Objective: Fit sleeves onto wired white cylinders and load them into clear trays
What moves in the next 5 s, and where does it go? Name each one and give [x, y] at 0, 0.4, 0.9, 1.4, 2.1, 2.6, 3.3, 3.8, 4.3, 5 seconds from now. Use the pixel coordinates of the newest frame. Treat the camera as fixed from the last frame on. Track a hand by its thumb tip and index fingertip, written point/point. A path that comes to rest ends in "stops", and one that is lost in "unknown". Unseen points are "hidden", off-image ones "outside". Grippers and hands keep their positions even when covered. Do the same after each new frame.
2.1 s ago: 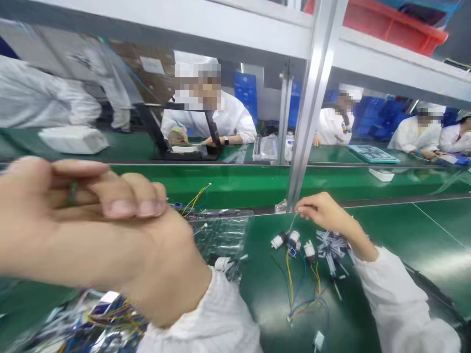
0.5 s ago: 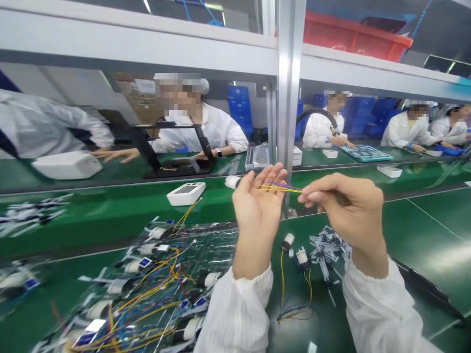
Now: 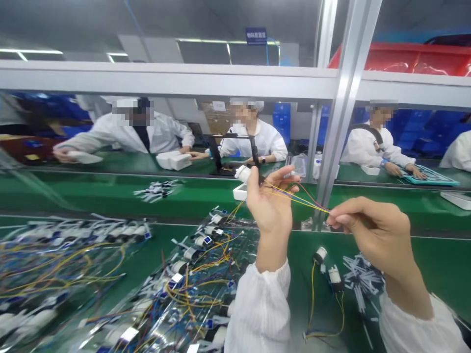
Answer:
wired white cylinder: [243, 174] [251, 166] [302, 196] [332, 186] [318, 187] [317, 190] [333, 201] [303, 187] [269, 193] [287, 187]
left hand: [255, 166]/[287, 172] [264, 167]/[279, 213] [313, 210]/[305, 234] [313, 190]/[311, 193] [329, 180]/[334, 191] [326, 180]/[328, 194] [354, 202]/[347, 210] [304, 178]/[309, 170] [272, 187]/[267, 182] [305, 171]/[296, 181]
right hand: [336, 214]/[332, 223] [305, 231]/[303, 206] [304, 193]/[291, 201] [324, 185]/[324, 183] [328, 198]/[323, 176] [340, 192]/[343, 172] [340, 200]/[346, 174] [369, 198]/[373, 193] [364, 208]/[363, 203] [384, 188]/[387, 185]

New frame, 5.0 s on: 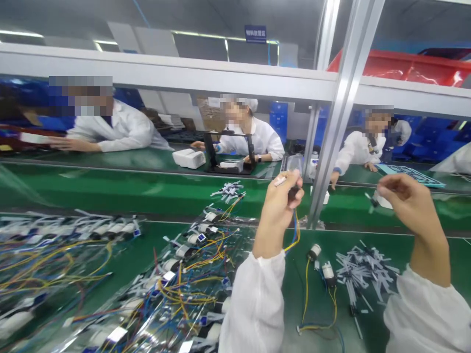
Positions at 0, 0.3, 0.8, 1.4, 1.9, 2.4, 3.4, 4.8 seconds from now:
wired white cylinder: [286, 184] [317, 199] [327, 206] [316, 202] [322, 205] [328, 207] hidden [343, 222]
branched translucent sleeve: [374, 201] [365, 198] [363, 195] [367, 190] [357, 205] [359, 205] [351, 200] [354, 190]
left hand: [304, 170]/[294, 179] [352, 200]/[342, 208] [362, 213]/[349, 221] [333, 201]/[329, 211] [322, 208]/[320, 216] [323, 209]/[321, 214] [323, 210]/[329, 213] [343, 186]/[338, 180]
right hand: [378, 189]/[380, 186] [385, 185]/[396, 190] [387, 187]/[400, 177] [349, 194]/[344, 195] [329, 202]/[331, 205] [329, 198]/[331, 208] [325, 209]/[329, 208] [346, 190]/[356, 189]

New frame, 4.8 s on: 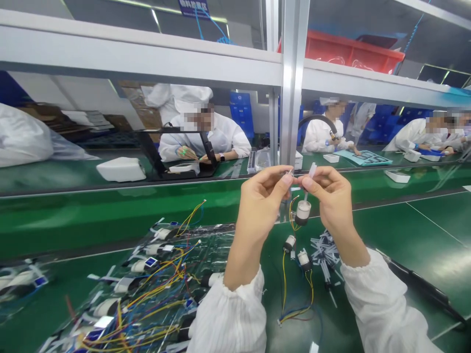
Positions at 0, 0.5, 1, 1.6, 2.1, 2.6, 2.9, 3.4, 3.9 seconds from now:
wired white cylinder: [302, 212] [300, 218] [312, 213] [311, 211] [311, 210] [311, 210] [311, 210] [311, 209] hidden
branched translucent sleeve: [310, 178] [303, 182] [314, 180] [306, 182] [306, 182] [304, 184] [304, 185] [301, 184] [308, 184]
left hand: [298, 176]/[295, 170] [297, 179]/[288, 175] [301, 184]/[297, 181] [300, 185]/[299, 183] [294, 184]/[295, 180] [296, 186]/[299, 184] [293, 188]/[299, 188] [291, 189]/[295, 190] [294, 187]/[299, 186]
right hand: [302, 179]/[312, 177] [299, 179]/[301, 179] [305, 180]/[308, 180] [301, 182]/[301, 183] [300, 182]/[301, 183] [300, 182]/[302, 185] [301, 182]/[301, 187] [294, 184]/[296, 189] [304, 183]/[305, 191]

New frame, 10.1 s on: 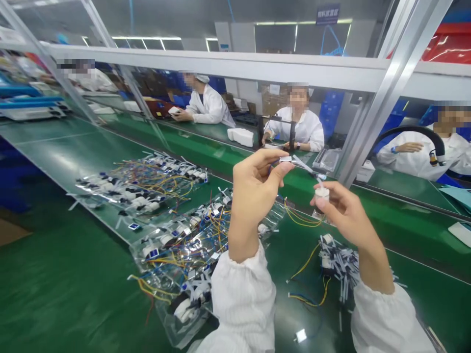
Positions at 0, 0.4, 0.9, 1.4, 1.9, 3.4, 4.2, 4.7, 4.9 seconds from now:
wired white cylinder: [321, 199] [328, 195] [300, 218] [286, 219] [278, 221] hidden [267, 222] stops
wired white cylinder: [326, 241] [326, 241] [326, 241] [326, 241] [326, 241] [326, 241] [323, 240] [298, 251] [329, 244]
branched translucent sleeve: [309, 171] [307, 180] [282, 219] [264, 212] [273, 203] hidden hidden hidden hidden
left hand: [294, 164]/[289, 158] [286, 182]/[283, 187] [304, 277]/[299, 271] [233, 229]/[201, 220] [255, 198]/[258, 180] [263, 221]/[279, 211] [281, 251]/[284, 256] [318, 198]/[322, 202] [329, 192]/[331, 199]
right hand: [314, 200]/[313, 192] [325, 190]/[321, 189] [290, 225]/[296, 211] [284, 230]/[282, 221] [276, 226]/[278, 222] [339, 229]/[337, 220] [328, 249]/[324, 241] [323, 246]/[318, 237] [316, 252]/[314, 230]

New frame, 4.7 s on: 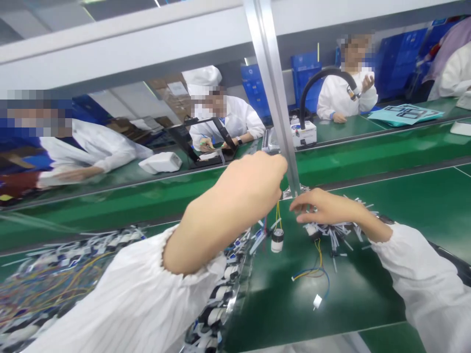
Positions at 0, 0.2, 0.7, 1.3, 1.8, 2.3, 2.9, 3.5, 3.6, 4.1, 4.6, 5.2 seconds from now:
wired white cylinder: [277, 240] [301, 216] [301, 225] [281, 219] hidden hidden [223, 198] [244, 195] [248, 194] [305, 157] [322, 150] [336, 144]
branched translucent sleeve: hidden hidden [280, 227] hidden hidden hidden [268, 223] [260, 214] [272, 201] [290, 140] [306, 125] [332, 118]
left hand: [263, 183]/[269, 185] [267, 171]/[272, 177] [271, 164]/[274, 169] [255, 163]/[259, 172] [220, 163]/[222, 173] [219, 160]/[223, 169] [197, 160]/[199, 165] [219, 151]/[224, 158] [221, 150]/[226, 157] [239, 150]/[250, 153] [292, 136]/[320, 141] [304, 201]/[306, 203]
right hand: [297, 220]/[290, 215] [291, 231]/[283, 212] [283, 219]/[280, 212] [285, 193]/[269, 211] [272, 266]/[264, 258] [277, 248]/[270, 247] [264, 215]/[264, 218] [267, 195]/[260, 210] [276, 180]/[269, 195] [287, 141]/[294, 139] [298, 138]/[298, 130] [318, 126]/[322, 117]

